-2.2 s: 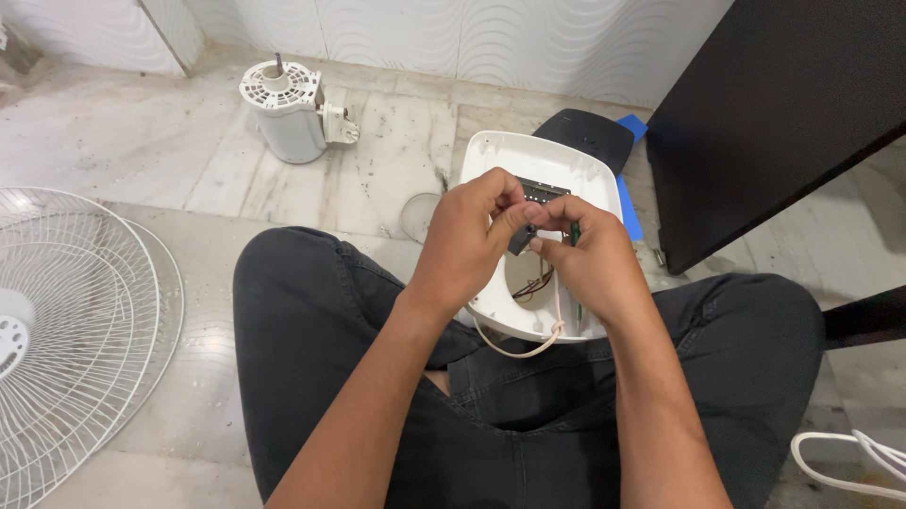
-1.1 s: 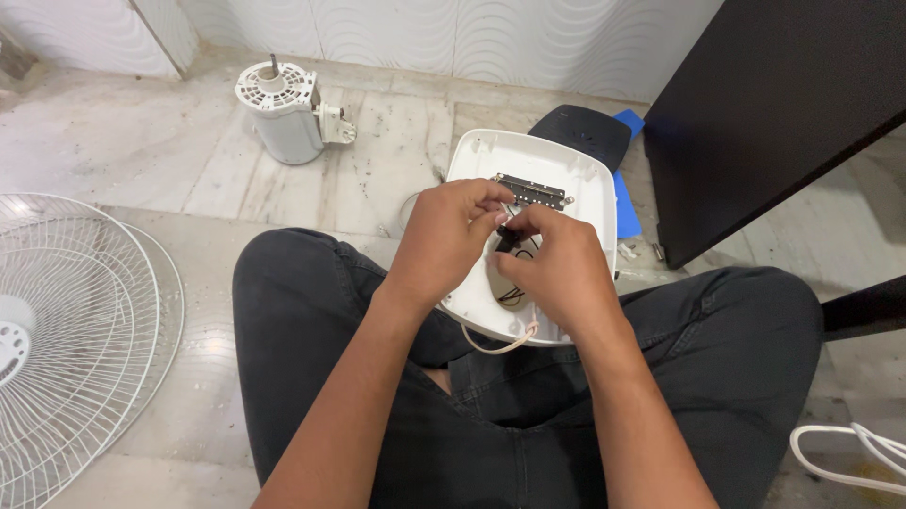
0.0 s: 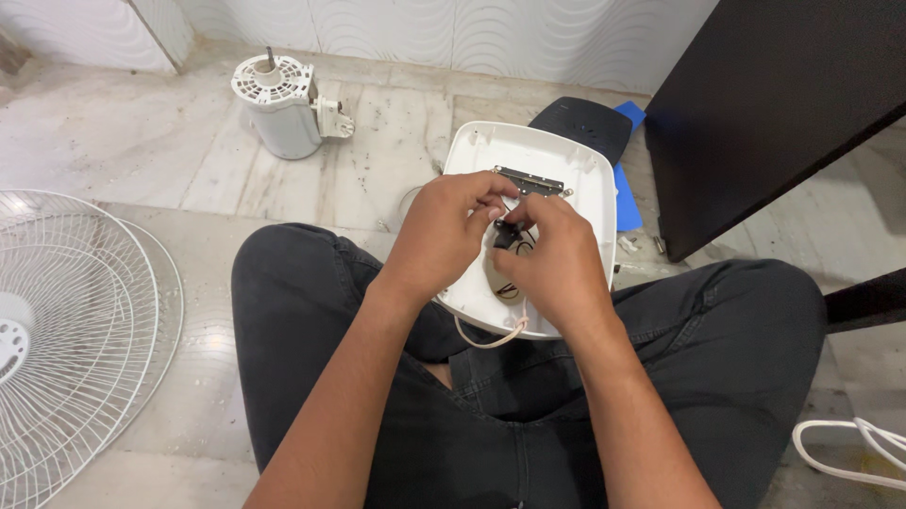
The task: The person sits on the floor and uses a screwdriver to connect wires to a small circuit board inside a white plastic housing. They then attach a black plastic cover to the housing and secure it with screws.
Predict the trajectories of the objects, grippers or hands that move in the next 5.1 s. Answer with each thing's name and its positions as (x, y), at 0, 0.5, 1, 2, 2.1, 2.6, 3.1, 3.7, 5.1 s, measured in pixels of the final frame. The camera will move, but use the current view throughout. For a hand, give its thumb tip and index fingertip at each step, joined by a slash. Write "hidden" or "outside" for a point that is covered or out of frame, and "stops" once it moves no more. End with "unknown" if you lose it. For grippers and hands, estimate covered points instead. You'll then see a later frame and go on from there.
green-handled screwdriver: hidden hidden hidden (609, 228) (612, 229) (612, 245) (583, 194) (548, 211) (553, 202)
left hand: (497, 206)/(514, 189) (498, 213)/(513, 194) (506, 221)/(531, 198) (493, 228)/(508, 212) (491, 228)/(507, 205) (485, 230)/(496, 213) (494, 230)/(499, 219) (497, 234)/(497, 224) (502, 241)/(503, 234)
right hand: (501, 255)/(514, 221) (496, 259)/(512, 225) (499, 255)/(532, 212) (638, 176)/(650, 153) (653, 179)/(656, 159) (649, 193)/(649, 189) (620, 184)/(636, 165) (565, 198)/(562, 187) (540, 203)/(546, 182)

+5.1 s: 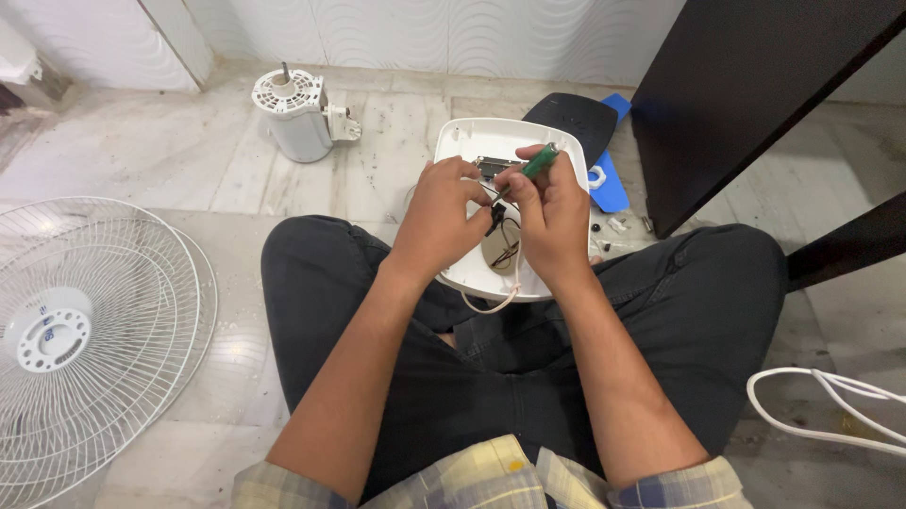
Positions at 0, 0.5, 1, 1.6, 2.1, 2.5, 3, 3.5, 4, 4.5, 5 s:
green-handled screwdriver: (525, 174) (524, 176) (521, 177) (525, 183) (521, 181) (522, 179) (518, 189) (521, 185) (524, 178) (521, 177) (504, 164)
left hand: (485, 213)/(487, 207) (486, 211)/(487, 207) (486, 212)/(488, 202) (487, 217)/(487, 206) (489, 215)/(486, 207) (485, 217)/(491, 206) (482, 216)/(491, 198) (485, 217)/(489, 205) (478, 195)/(494, 164) (519, 190)/(505, 173) (516, 172)/(518, 163)
right hand: (514, 176)/(518, 157) (513, 177)/(515, 161) (510, 177)/(512, 160) (499, 187)/(519, 171) (499, 189)/(511, 176) (501, 189)/(513, 177) (493, 194)/(517, 181) (497, 193)/(513, 189) (496, 191)/(508, 184) (499, 187)/(511, 185) (494, 198)/(503, 183)

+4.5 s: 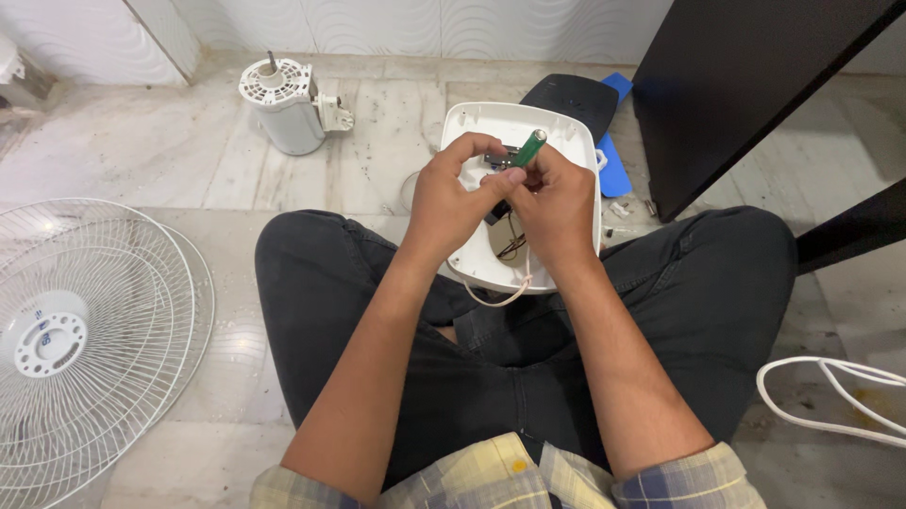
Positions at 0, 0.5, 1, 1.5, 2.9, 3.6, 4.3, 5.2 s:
green-handled screwdriver: (520, 161) (502, 149) (505, 151) (512, 144) (511, 144) (503, 148) (499, 149) (512, 145)
left hand: (517, 174)/(503, 158) (514, 156)/(515, 146) (521, 158)/(512, 141) (511, 151)/(519, 127) (507, 146)/(519, 125) (523, 155)/(499, 149) (521, 154)/(487, 151) (520, 151)/(525, 143)
right hand: (497, 172)/(509, 170) (492, 184)/(500, 168) (496, 178)/(498, 169) (493, 183)/(490, 173) (495, 182)/(492, 179) (497, 184)/(490, 168) (497, 183)/(490, 177) (496, 185)/(494, 170)

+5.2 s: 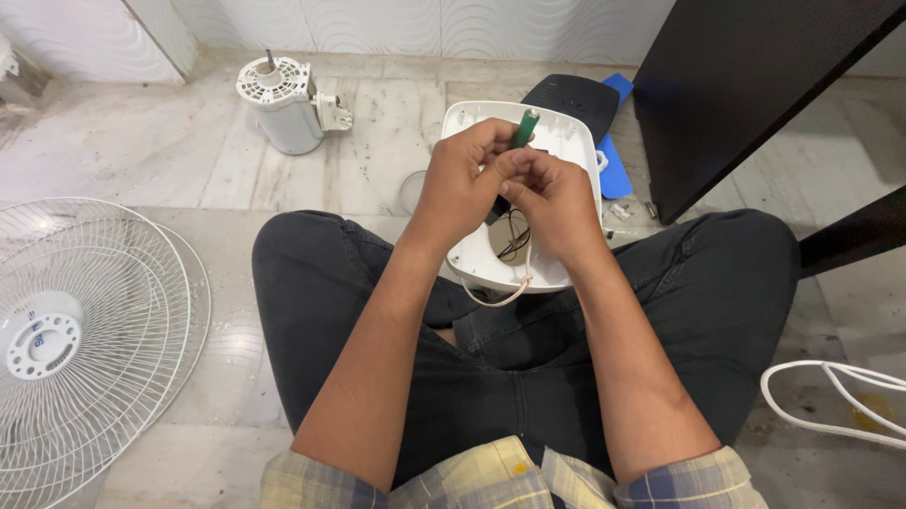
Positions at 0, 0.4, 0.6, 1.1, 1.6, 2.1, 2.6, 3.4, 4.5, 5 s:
left hand: (525, 152)/(530, 144) (522, 147)/(537, 138) (525, 152)/(531, 124) (531, 154)/(515, 140) (527, 154)/(508, 136) (526, 155)/(521, 136) (533, 155)/(511, 147) (521, 156)/(515, 127) stops

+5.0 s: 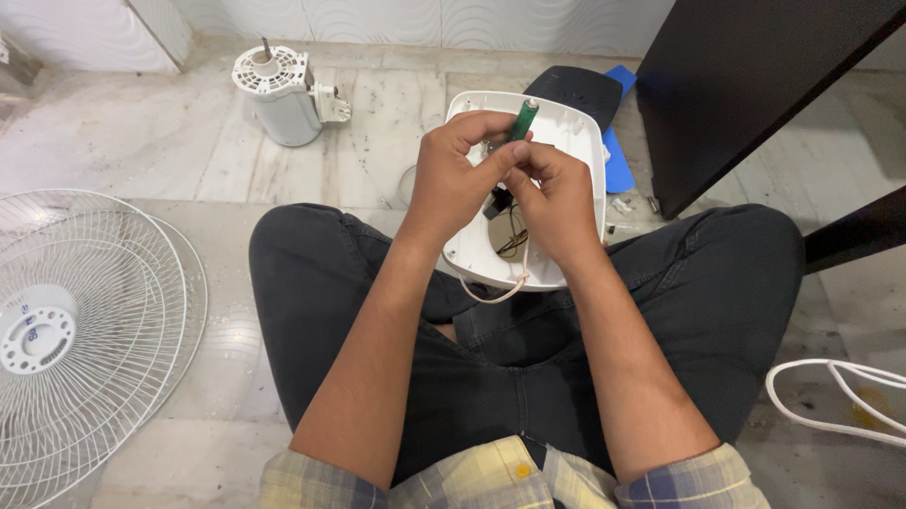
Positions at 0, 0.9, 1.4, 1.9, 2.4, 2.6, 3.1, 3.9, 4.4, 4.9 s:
green-handled screwdriver: (517, 136) (520, 140) (517, 143) (525, 133) (531, 138) (542, 147) (531, 148) (532, 150) (526, 152) (524, 148)
left hand: (522, 149)/(522, 126) (525, 151)/(526, 128) (529, 154)/(521, 143) (526, 141)/(536, 126) (534, 146)/(547, 132) (535, 156)/(541, 146) (479, 162)/(491, 154) (498, 214)/(483, 193) (507, 215)/(482, 191) (510, 212)/(486, 189)
right hand: (506, 171)/(502, 165) (504, 173)/(502, 165) (499, 170)/(505, 163) (508, 179)/(520, 144) (570, 133)/(583, 78) (549, 138)/(538, 102) (521, 148)/(527, 116) (532, 141)/(539, 112) (515, 155)/(515, 119) (505, 152)/(519, 146)

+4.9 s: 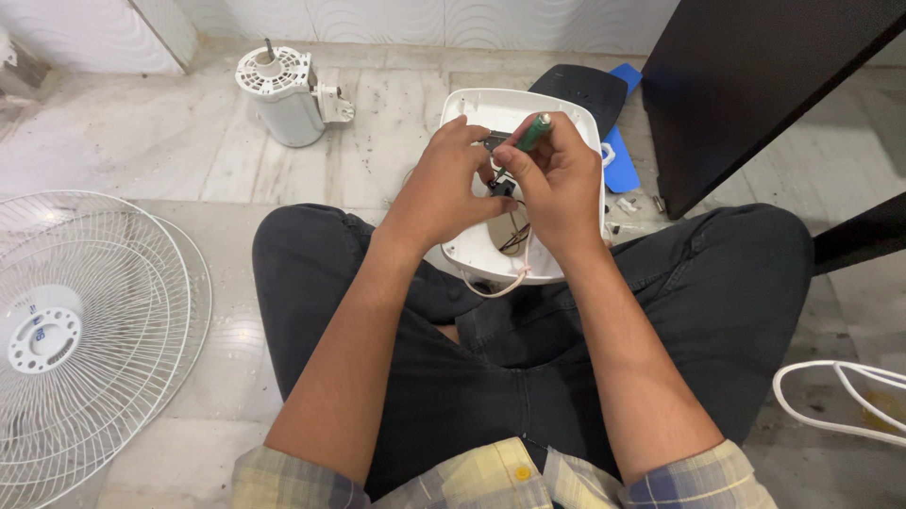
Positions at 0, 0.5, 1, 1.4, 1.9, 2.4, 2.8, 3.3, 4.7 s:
right hand: (502, 150)/(516, 144) (515, 151)/(537, 107) (499, 143)/(527, 122) (513, 159)/(507, 130) (509, 145)/(516, 125) (503, 144)/(520, 124) (502, 147)/(512, 113) (505, 149)/(509, 129) (517, 151)/(525, 139)

